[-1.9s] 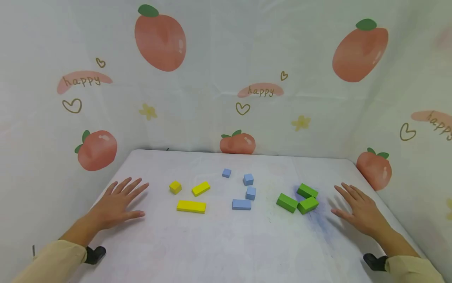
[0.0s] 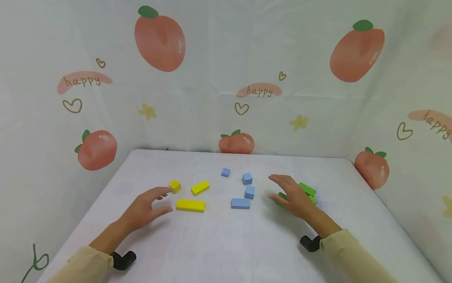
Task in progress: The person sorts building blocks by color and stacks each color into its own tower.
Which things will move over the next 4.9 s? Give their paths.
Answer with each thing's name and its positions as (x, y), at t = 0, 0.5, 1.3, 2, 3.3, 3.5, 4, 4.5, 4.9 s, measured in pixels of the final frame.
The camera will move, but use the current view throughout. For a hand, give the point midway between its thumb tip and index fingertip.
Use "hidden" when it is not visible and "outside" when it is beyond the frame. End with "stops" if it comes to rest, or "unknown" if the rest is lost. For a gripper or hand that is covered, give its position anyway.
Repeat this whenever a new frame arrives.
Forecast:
left hand: (169, 202) (174, 203) (176, 200) (178, 201) (182, 205) (182, 205) (182, 204) (182, 204) (185, 196)
right hand: (268, 188) (250, 191) (230, 194) (212, 200) (202, 207) stops

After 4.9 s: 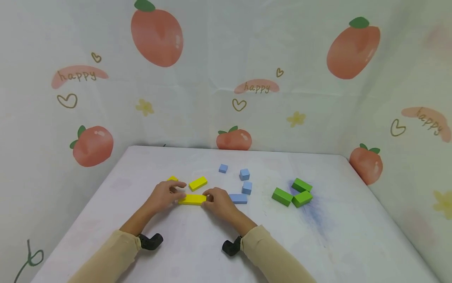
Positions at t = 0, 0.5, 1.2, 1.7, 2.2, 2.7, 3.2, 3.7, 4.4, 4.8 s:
medium yellow block: (198, 183) (198, 183) (199, 182) (198, 184) (193, 185) (188, 189) (187, 193) stops
left hand: (183, 192) (191, 185) (195, 185) (192, 185) (187, 186) (182, 191) (181, 195) stops

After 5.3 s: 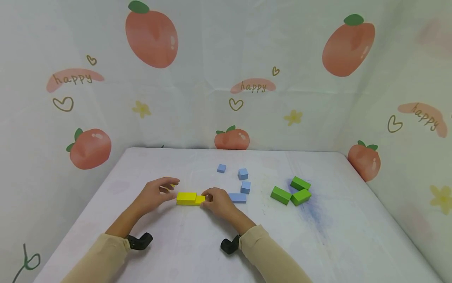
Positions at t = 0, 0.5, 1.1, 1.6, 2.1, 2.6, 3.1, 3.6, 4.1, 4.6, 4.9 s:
yellow cube: (168, 182) (168, 182) (169, 183) (169, 184) (169, 184) (172, 184) (178, 191) (180, 193) stops
left hand: (174, 190) (164, 180) (165, 183) (164, 184) (164, 184) (168, 184) (174, 190) stops

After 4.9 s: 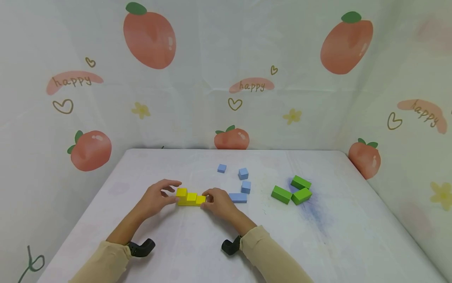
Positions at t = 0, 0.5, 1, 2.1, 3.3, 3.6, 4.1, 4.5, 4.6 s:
left hand: (177, 192) (180, 188) (194, 189) (227, 197) stops
right hand: (199, 202) (203, 204) (213, 213) (242, 200) (243, 199) (243, 199) (242, 199) (245, 193) (245, 190)

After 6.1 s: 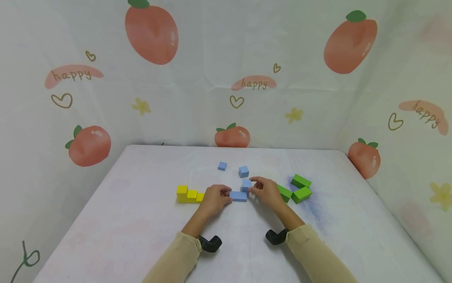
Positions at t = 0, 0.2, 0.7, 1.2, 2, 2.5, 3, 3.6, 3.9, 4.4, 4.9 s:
right hand: (247, 185) (246, 187) (245, 190) (244, 192) (246, 187) (248, 174) (246, 169) (243, 170) (243, 171) (244, 173) (245, 174)

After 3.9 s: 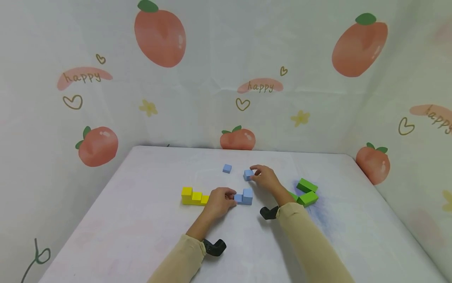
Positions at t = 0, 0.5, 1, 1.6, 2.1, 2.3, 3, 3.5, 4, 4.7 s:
blue cube: (249, 175) (249, 177) (249, 177) (251, 181) (251, 183) (249, 186) stops
right hand: (248, 173) (249, 176) (250, 177) (251, 180) (251, 183) (250, 185) (249, 190) stops

